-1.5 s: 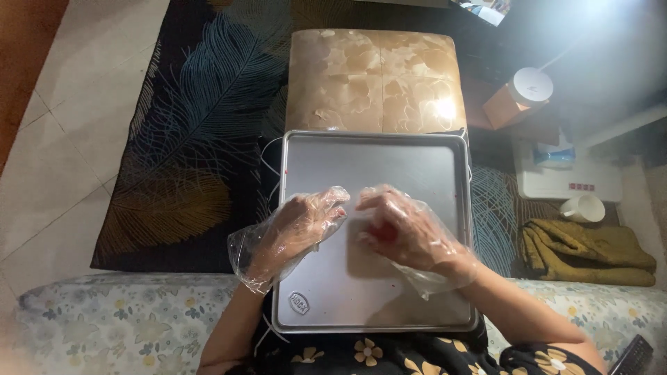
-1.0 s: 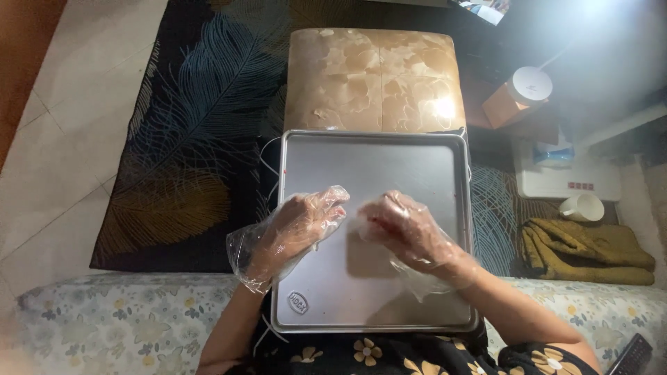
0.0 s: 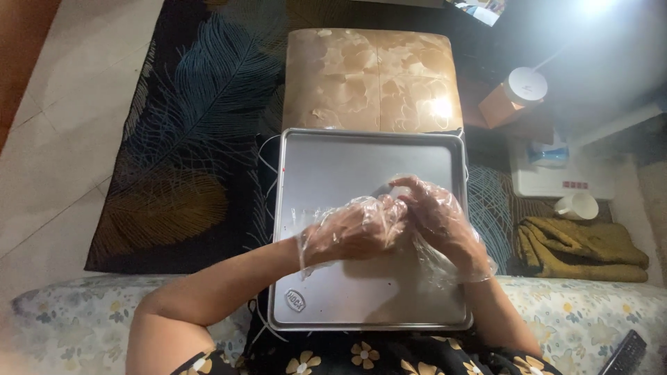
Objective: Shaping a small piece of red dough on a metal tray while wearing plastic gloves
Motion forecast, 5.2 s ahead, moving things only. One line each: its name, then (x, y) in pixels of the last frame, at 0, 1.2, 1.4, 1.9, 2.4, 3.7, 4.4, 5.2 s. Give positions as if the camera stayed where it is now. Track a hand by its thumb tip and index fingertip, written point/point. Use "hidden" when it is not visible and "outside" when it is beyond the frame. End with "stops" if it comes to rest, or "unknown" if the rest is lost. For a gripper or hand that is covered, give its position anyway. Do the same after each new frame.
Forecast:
red dough: hidden (378, 225) (378, 225) (378, 225) (378, 225) (378, 225) (368, 232) (366, 236)
left hand: (400, 232)/(400, 226) (305, 218)/(294, 192) (283, 228)/(270, 214) (263, 214)/(262, 217) (268, 234)/(273, 208) (281, 239)/(247, 199) (329, 259)/(320, 232) (330, 255)/(323, 230)
right hand: (394, 202)/(381, 182) (477, 206)/(474, 188) (471, 216)/(468, 198) (483, 213)/(474, 194) (481, 227)/(470, 210) (456, 219)/(468, 174) (364, 243)/(355, 225) (367, 235)/(355, 229)

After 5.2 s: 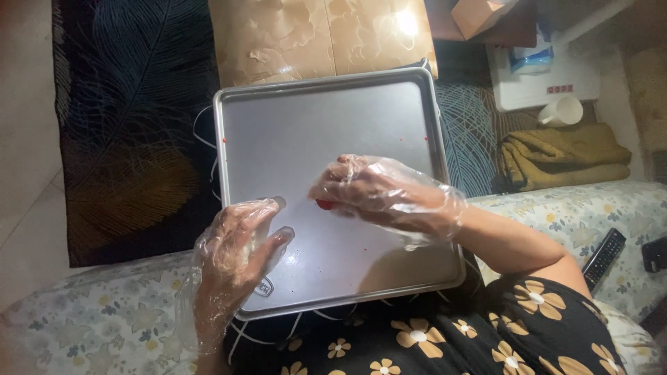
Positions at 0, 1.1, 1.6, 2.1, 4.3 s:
red dough: (331, 199) (321, 209) hidden hidden (341, 214)
right hand: (330, 201)/(317, 195) (306, 218)/(314, 196) (323, 209)/(319, 189) (330, 198)/(332, 192) (335, 223)/(326, 217)

